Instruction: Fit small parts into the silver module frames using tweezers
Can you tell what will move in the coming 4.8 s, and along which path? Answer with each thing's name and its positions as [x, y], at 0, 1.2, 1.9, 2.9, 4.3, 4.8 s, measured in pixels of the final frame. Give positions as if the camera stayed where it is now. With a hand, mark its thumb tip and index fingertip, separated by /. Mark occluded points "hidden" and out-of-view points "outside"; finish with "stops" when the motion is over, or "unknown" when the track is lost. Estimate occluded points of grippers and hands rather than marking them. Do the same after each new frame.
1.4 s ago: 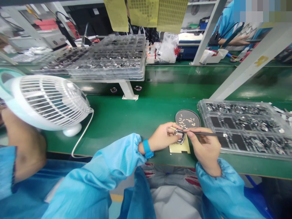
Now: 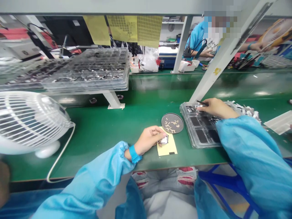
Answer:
black tweezers: [202, 103] [179, 135] [178, 133] [176, 133] [172, 135] [173, 131]
small black and silver module part: [199, 108] [168, 135] [167, 135] [167, 136] hidden hidden
left hand: [169, 134]/[164, 135] [169, 139]/[169, 130] [167, 140]/[169, 129] [167, 141]/[170, 131] [161, 137]/[167, 130] [161, 136]/[166, 129]
right hand: [197, 108]/[201, 106] [171, 136]/[173, 142] [170, 134]/[173, 141] [166, 137]/[167, 135] [168, 136]/[167, 135] [166, 133]/[167, 133]

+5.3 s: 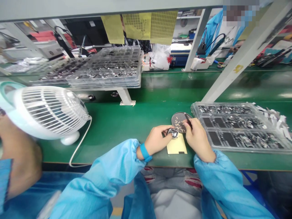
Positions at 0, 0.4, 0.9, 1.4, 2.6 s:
black tweezers: [188, 122] [186, 130] [187, 140] [183, 138] [189, 139]
silver module frame: [172, 133] [173, 132] [154, 99] [148, 94] [148, 94]
left hand: [171, 135]/[176, 128] [171, 133]/[175, 128] [154, 100]/[151, 97] [154, 103]/[152, 98] [155, 103]/[151, 96]
right hand: [185, 124]/[183, 124] [180, 131]/[180, 130] [181, 141]/[182, 142] [180, 139]/[181, 141] [192, 145]/[187, 134]

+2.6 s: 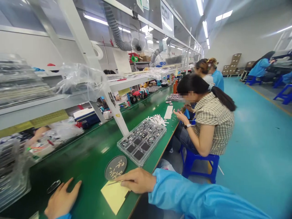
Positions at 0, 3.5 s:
black tweezers: [120, 181] [190, 163]
right hand: [123, 184]/[116, 179] [176, 165]/[173, 167]

